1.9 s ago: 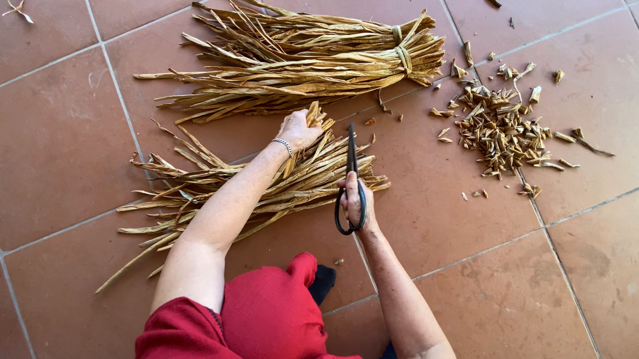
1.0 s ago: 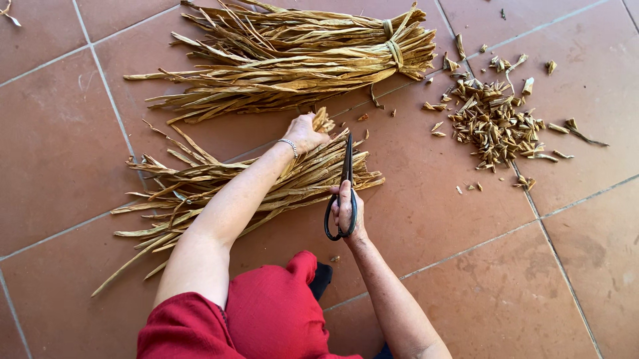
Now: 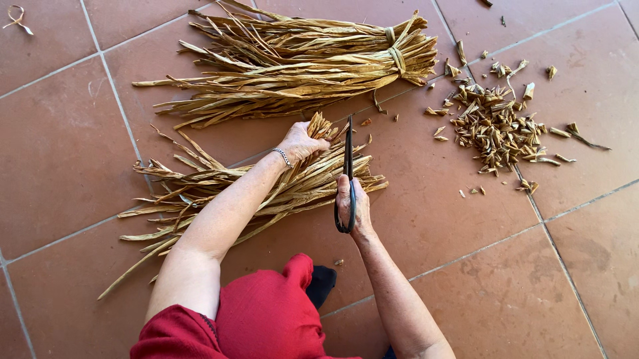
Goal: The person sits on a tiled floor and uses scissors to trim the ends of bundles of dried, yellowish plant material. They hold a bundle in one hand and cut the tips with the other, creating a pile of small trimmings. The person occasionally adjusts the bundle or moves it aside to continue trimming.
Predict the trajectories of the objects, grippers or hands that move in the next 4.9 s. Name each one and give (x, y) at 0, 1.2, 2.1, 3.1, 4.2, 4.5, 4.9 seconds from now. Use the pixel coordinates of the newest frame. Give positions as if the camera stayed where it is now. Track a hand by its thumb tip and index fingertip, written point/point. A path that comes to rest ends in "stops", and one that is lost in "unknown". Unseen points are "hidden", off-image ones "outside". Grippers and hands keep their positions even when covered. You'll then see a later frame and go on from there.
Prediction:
black metal scissors: (347, 179) (353, 178) (317, 196) (329, 174) (345, 179) (341, 182) (334, 176)
bunch of dried yellow stalks: (255, 170) (255, 170) (192, 122) (242, 162) stops
left hand: (330, 145)/(329, 136) (331, 134)/(329, 130) (275, 91)/(260, 94) (314, 129)/(312, 122) (322, 137)/(311, 127) (323, 137)/(317, 127) (322, 140)/(319, 135)
right hand: (342, 177)/(338, 184) (355, 172)/(340, 180) (317, 194)/(311, 207) (324, 172)/(319, 174) (350, 176)/(333, 180) (342, 179)/(328, 185) (328, 178)/(329, 181)

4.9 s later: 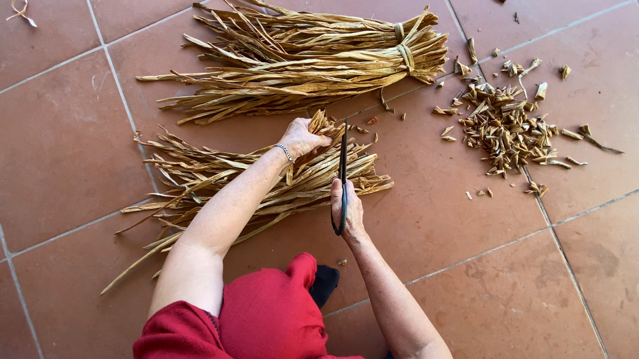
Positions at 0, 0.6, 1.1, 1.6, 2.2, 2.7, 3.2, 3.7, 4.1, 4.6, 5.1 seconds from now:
black metal scissors: (342, 179) (341, 179) (340, 180) (308, 189) (326, 217) (329, 234) (347, 241) stops
bunch of dried yellow stalks: (250, 162) (251, 162) (254, 164) (270, 146) (169, 101) (190, 89) (334, 117) (372, 77) (420, 70) (245, 80) (125, 86)
left hand: (330, 142)/(328, 137) (331, 141)/(328, 136) (334, 139)/(332, 133) (304, 107)/(303, 104) (141, 16)/(150, 29) outside/(100, 14) (360, 10)/(335, 36) outside outside unknown
right hand: (336, 181)/(337, 184) (334, 181)/(338, 184) (336, 181)/(336, 189) (302, 201)/(316, 175) (327, 228)/(322, 206) (342, 242)/(336, 224) (371, 151)/(373, 119) (443, 141)/(482, 86) (384, 143)/(404, 97) (366, 150)/(375, 140) (352, 215)/(355, 200)

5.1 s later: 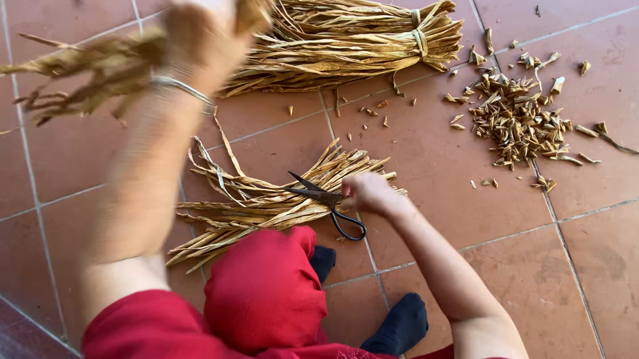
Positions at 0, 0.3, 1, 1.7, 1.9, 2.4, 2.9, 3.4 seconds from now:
black metal scissors: (332, 200) (332, 197) (342, 186) (443, 114) (451, 115) (433, 155) (414, 154) (399, 170)
bunch of dried yellow stalks: (125, 60) (228, 133) (247, 139) stops
loose pile of dried yellow stalks: (280, 206) (280, 206) (280, 206) (287, 200) (296, 190) (309, 194) (307, 195) (316, 197)
left hand: (272, 33)/(248, 23) (329, 120)/(313, 103) (308, 136)/(301, 136) (338, 205)/(344, 160) (354, 200)/(353, 154) (349, 159)/(343, 154) (359, 163)/(354, 157) (351, 146)/(352, 144)
right hand: (345, 203)/(348, 189) (350, 213)/(347, 198) (353, 209)/(352, 187) (453, 139)/(436, 119) (458, 142)/(435, 131) (419, 163)/(427, 163) (406, 162)/(404, 168) (392, 173)/(391, 182)

